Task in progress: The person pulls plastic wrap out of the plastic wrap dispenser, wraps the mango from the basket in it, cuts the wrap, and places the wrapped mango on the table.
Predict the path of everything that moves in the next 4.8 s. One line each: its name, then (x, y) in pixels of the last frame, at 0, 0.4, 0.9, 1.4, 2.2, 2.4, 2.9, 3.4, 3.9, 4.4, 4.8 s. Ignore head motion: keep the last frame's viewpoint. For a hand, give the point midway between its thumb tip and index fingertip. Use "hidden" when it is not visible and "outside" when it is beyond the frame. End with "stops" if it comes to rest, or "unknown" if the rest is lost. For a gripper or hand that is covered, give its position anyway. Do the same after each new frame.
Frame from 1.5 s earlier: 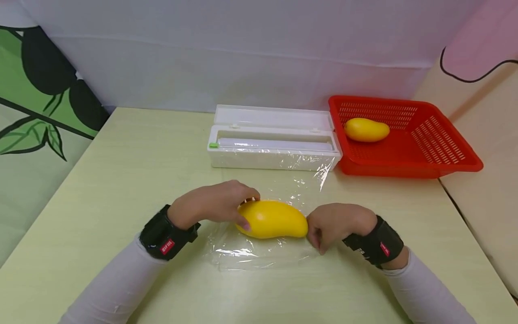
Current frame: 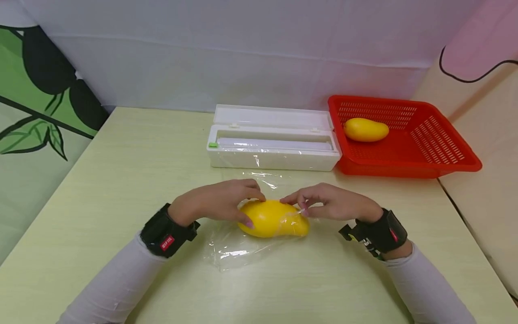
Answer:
yellow mango: (273, 220) (273, 218) (277, 214) (278, 213) (276, 211) (273, 208) (272, 203) (270, 194) (268, 189) (269, 184) (272, 176)
clear plastic wrap sheet: (267, 221) (272, 213) (276, 207) (277, 205) (275, 204) (273, 202) (271, 197) (270, 188) (268, 183) (269, 178) (272, 173)
left hand: (251, 214) (259, 217) (264, 229) (260, 228) (252, 216) (251, 209) (254, 196) (255, 179) (251, 169) (256, 168) (257, 184)
right hand: (293, 214) (291, 205) (291, 200) (291, 199) (291, 201) (292, 198) (291, 190) (278, 202) (272, 190) (272, 184) (273, 177)

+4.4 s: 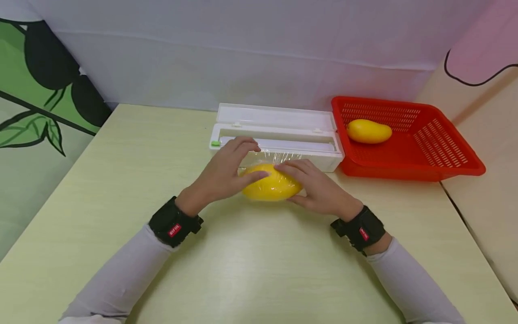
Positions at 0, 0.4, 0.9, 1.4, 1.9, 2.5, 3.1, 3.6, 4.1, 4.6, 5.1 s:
yellow mango: (271, 184) (273, 176) (276, 173) (273, 168) (276, 165) (278, 166) (278, 165) (277, 167) (275, 169) stops
clear plastic wrap sheet: (271, 178) (273, 173) (275, 170) (273, 166) (276, 163) (279, 164) (279, 164) (278, 166) (275, 166) stops
left hand: (259, 168) (260, 184) (257, 175) (255, 170) (254, 168) (252, 166) (249, 167) stops
right hand: (274, 184) (276, 177) (279, 175) (280, 172) (286, 168) (287, 167) (286, 166) (281, 167) (281, 172) (284, 174) (284, 175)

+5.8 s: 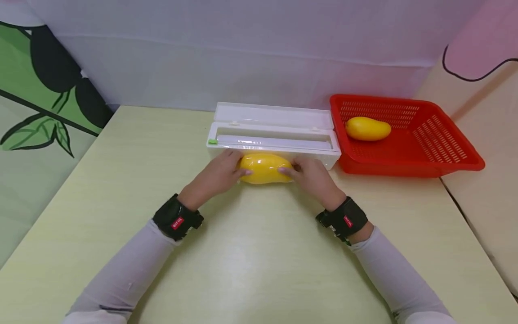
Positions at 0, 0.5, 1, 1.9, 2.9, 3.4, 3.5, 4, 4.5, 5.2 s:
yellow mango: (266, 167) (262, 167) (256, 166) (227, 168) stops
clear plastic wrap sheet: (266, 165) (262, 164) (257, 163) (223, 167) stops
green slide cutter: (213, 141) (213, 141) (213, 141) (213, 141) (211, 141) (210, 142) (210, 142) (215, 143) (218, 142) (232, 143)
left hand: (241, 165) (240, 166) (237, 160) (212, 141) stops
right hand: (276, 172) (274, 170) (280, 165) (239, 143) (208, 145) (208, 146) (208, 146) (214, 145) (214, 145) (226, 146)

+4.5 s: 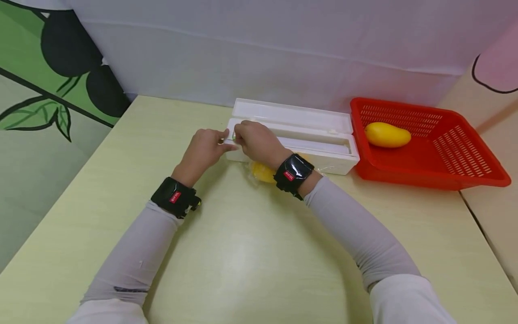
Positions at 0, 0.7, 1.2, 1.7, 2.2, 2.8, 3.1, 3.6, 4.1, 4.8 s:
green slide cutter: (235, 140) (249, 141) (251, 141) (256, 141) (261, 143) (268, 143) (270, 144) (275, 144) (287, 145) (295, 146)
right hand: (232, 142) (244, 144) (247, 144) (251, 145) (256, 146) (264, 146) (266, 146) (272, 147) (281, 149) (288, 151)

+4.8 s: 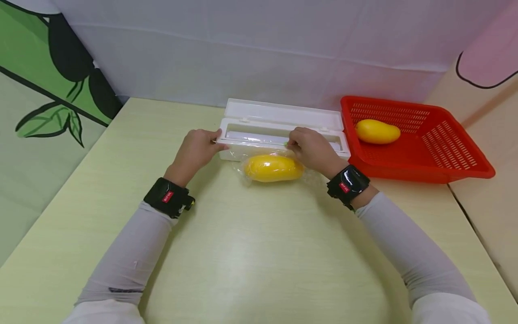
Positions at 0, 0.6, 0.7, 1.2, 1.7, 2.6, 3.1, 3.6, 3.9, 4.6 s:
green slide cutter: (287, 144) (295, 145) (297, 145) (307, 146) (317, 148) (335, 150) (336, 149) hidden hidden hidden
right hand: (281, 149) (289, 149) (291, 149) (300, 150) (311, 152) (328, 153) (331, 152) (329, 152) (333, 154) (317, 153)

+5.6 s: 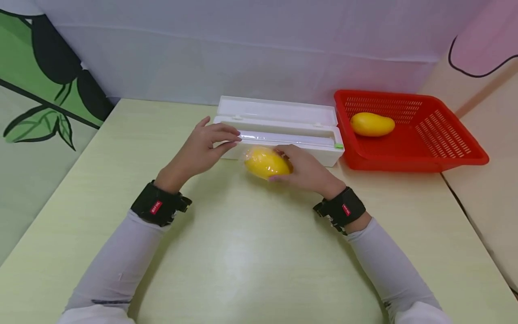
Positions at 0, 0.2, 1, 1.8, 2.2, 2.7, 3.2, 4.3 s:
yellow mango: (270, 164) (272, 158) (278, 137) (264, 146) (264, 146) (261, 140) (261, 138) (276, 149)
clear plastic wrap sheet: (267, 162) (269, 155) (276, 136) (265, 144) (265, 144) (264, 138) (263, 138) (276, 147)
left hand: (231, 143) (234, 142) (235, 133) (250, 134) (250, 132) (240, 130) (239, 130) (251, 145)
right hand: (263, 165) (268, 157) (272, 144) (254, 162) (259, 163) (297, 131) (296, 124) (305, 131)

